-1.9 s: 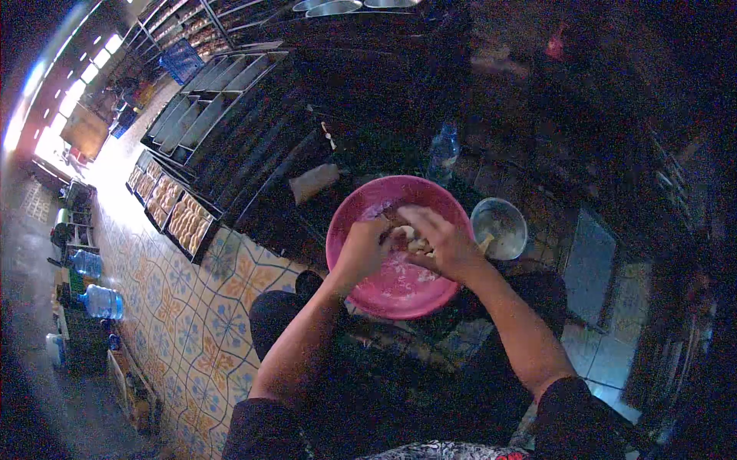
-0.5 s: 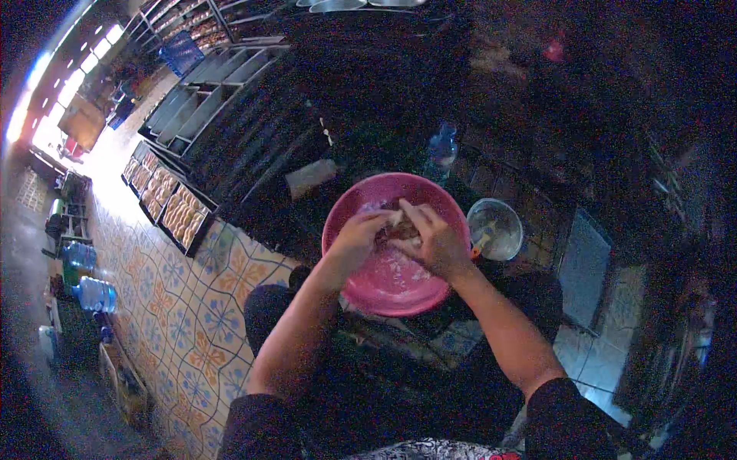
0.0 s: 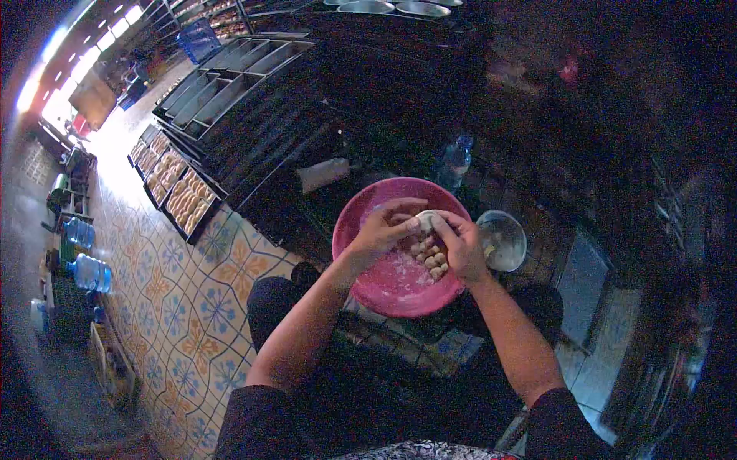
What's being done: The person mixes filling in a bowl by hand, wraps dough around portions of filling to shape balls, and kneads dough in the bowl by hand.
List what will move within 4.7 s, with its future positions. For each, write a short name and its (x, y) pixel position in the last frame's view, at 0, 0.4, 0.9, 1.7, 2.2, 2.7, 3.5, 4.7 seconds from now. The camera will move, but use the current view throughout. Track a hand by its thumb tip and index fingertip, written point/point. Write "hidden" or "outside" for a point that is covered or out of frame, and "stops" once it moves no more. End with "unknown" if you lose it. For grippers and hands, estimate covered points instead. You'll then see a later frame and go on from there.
pale dough piece: (425, 220) (422, 221) (410, 221) (411, 222) (411, 218) (423, 226) (431, 221) (410, 224)
left hand: (421, 216)/(425, 207) (418, 219)/(419, 214) (410, 218)/(409, 213) (408, 218)/(410, 215) (408, 216)/(410, 211) (422, 224)/(420, 210) (409, 215)/(406, 200) (409, 222)/(405, 222)
right hand: (434, 215)/(425, 216) (417, 231)/(429, 217) (414, 235)/(419, 212) (415, 232)/(415, 214) (420, 230)/(420, 217) (427, 235)/(431, 215) (438, 226)/(439, 214) (419, 240)/(417, 224)

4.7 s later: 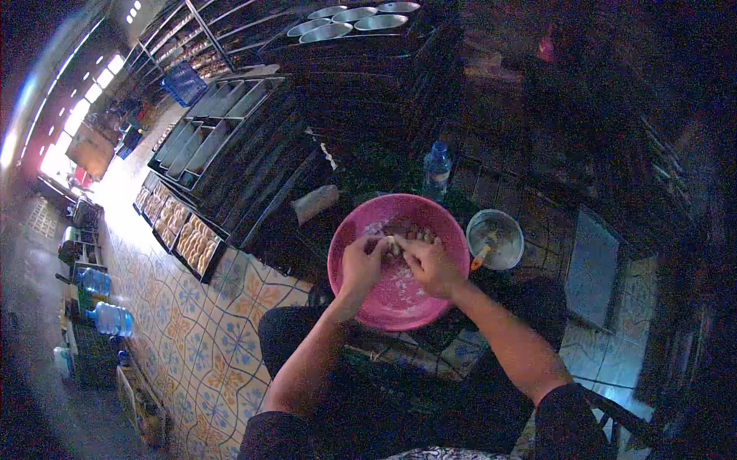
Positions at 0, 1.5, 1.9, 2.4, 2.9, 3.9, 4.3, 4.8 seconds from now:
pale dough piece: (391, 240) (396, 247) (412, 241) (410, 240) (408, 239) (404, 246) (405, 258) (397, 254)
left hand: (390, 239)/(388, 238) (393, 239)/(393, 237) (405, 241)/(405, 241) (395, 237)/(398, 234) (400, 247)/(401, 234) (401, 255)/(404, 239) (399, 261)/(404, 250) (395, 265)/(395, 261)
right hand: (402, 254)/(398, 239) (399, 254)/(403, 239) (407, 251)/(412, 232) (400, 248)/(400, 234) (413, 235)/(409, 234) (407, 244)/(408, 235) (411, 254)/(408, 247) (404, 264)/(403, 250)

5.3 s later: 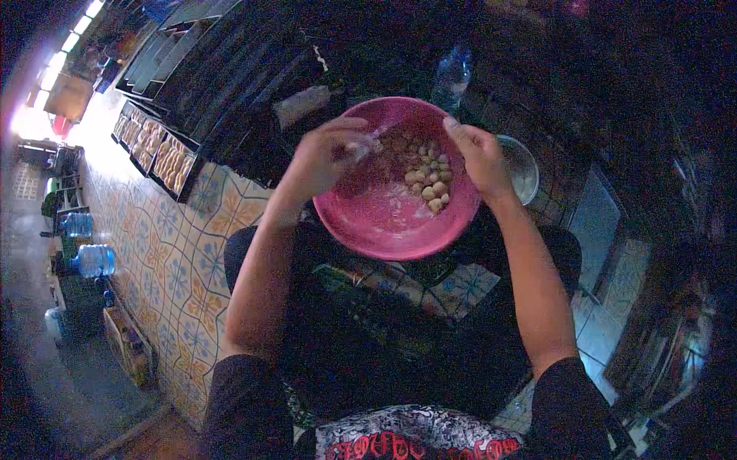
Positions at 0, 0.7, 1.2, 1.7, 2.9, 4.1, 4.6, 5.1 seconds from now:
pale dough piece: (405, 173) (408, 179) (398, 159) (403, 165) (414, 149) (419, 178) (421, 181) (409, 177)
left hand: (360, 150)/(371, 131) (374, 193)/(364, 191) (393, 163)/(388, 153) (401, 162)/(406, 159) (410, 146)/(410, 144) (412, 173)/(408, 158) (412, 184)/(413, 173) (403, 168)/(410, 170)
right hand: (447, 122)/(441, 132) (406, 167)/(406, 169) (401, 159)/(401, 133) (406, 168)/(410, 141) (422, 153)/(434, 125) (423, 180)/(420, 163) (418, 186)/(425, 175) (413, 179)/(413, 173)

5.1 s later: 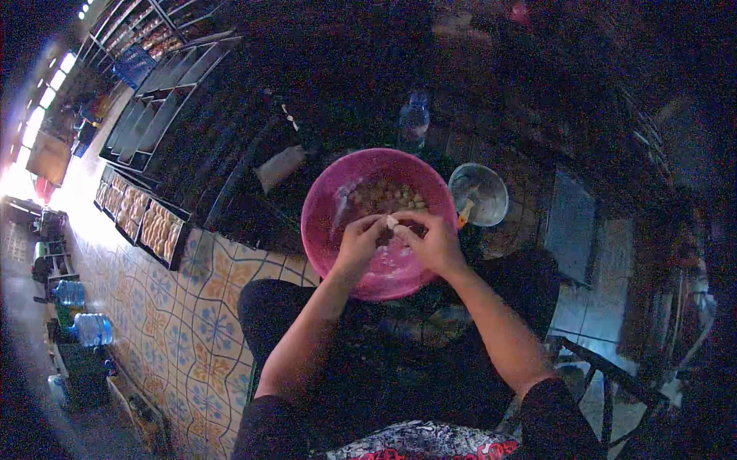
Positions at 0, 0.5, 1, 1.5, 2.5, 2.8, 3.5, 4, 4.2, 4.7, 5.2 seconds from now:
pale dough piece: (391, 222) (387, 220) (383, 234) (399, 227) (399, 227) (402, 228) (402, 222) (395, 223) (391, 224) (394, 217) (389, 222)
left hand: (384, 215)/(391, 215) (380, 217)/(389, 218) (374, 224)/(371, 225) (397, 227)/(390, 223) (388, 216)/(403, 217) (390, 221)/(390, 215) (400, 227)/(397, 220) (386, 223)/(389, 216) (383, 218)/(386, 209) (391, 219)/(390, 210) (392, 221)/(400, 220)
right hand: (396, 224)/(395, 218) (393, 229)/(394, 212) (416, 228)/(408, 221) (401, 232)/(400, 219) (406, 228)/(399, 223) (416, 217)/(401, 216) (405, 230)/(407, 214) (405, 225)/(405, 216) (400, 229)/(402, 220) (399, 234)/(400, 220) (403, 235)/(405, 219)

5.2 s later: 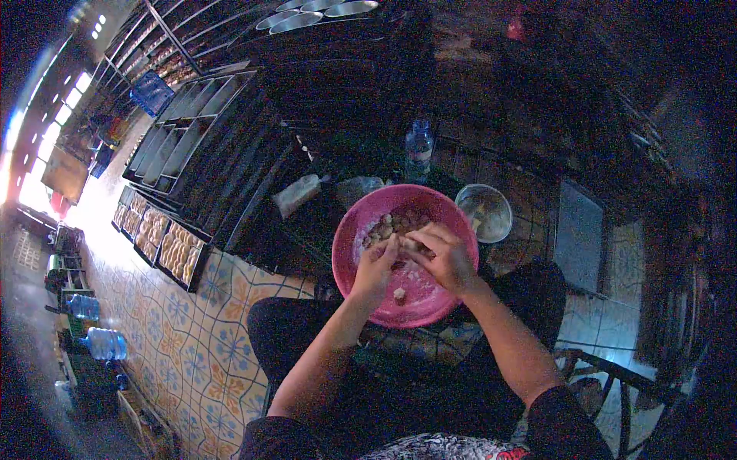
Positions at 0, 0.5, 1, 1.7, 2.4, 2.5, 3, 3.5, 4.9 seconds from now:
pale dough piece: (396, 239) (404, 247) (400, 249) (410, 262) (401, 254) (406, 257) hidden hidden (419, 234)
left hand: (399, 238)/(407, 238) (394, 247)/(396, 244) (395, 244)/(404, 246) (401, 253)/(409, 254) (398, 251)/(404, 252) (398, 252)/(401, 251) (402, 286)/(398, 282) (391, 260)/(389, 255) (386, 240)/(386, 226)
right hand: (408, 249)/(410, 235) (408, 256)/(408, 238) (404, 261)/(409, 247) (405, 271)/(419, 254) (407, 262)/(405, 243) (406, 263)/(405, 243) (456, 212)/(458, 226) (414, 246)/(417, 246) (425, 228)/(419, 221)

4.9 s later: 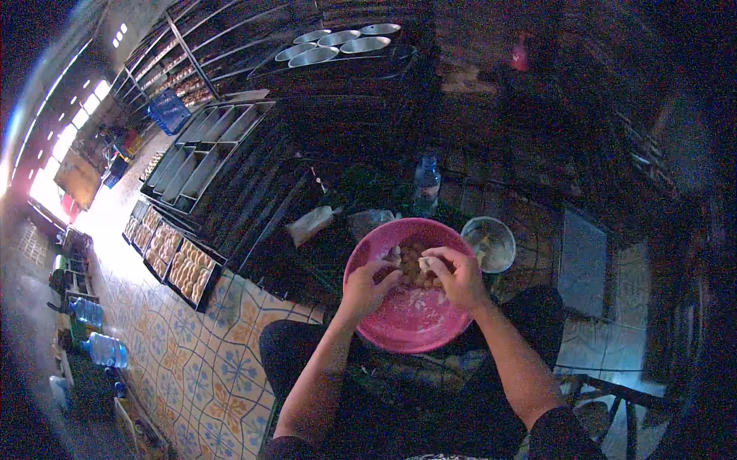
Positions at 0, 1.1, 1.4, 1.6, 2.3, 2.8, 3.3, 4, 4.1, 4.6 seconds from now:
pale dough piece: (425, 263) (407, 270) (411, 271) (419, 267) (421, 270) (407, 269) (404, 272) (415, 274) (416, 273) (409, 274)
left hand: (395, 269)/(395, 256) (396, 260)/(396, 259) (409, 274)/(405, 264) (413, 270)/(410, 259) (413, 272)/(410, 263) (397, 263)/(408, 265) (392, 262)/(403, 262) (404, 269)/(412, 269) (408, 271)/(410, 266) (400, 264)/(401, 262)
right hand: (431, 258)/(425, 252) (421, 270)/(418, 258) (417, 274)/(417, 265) (428, 264)/(423, 258) (424, 272)/(431, 251) (417, 273)/(421, 258) (410, 281)/(408, 264) (418, 279)/(419, 268) (419, 278)/(420, 270) (412, 284)/(413, 267)

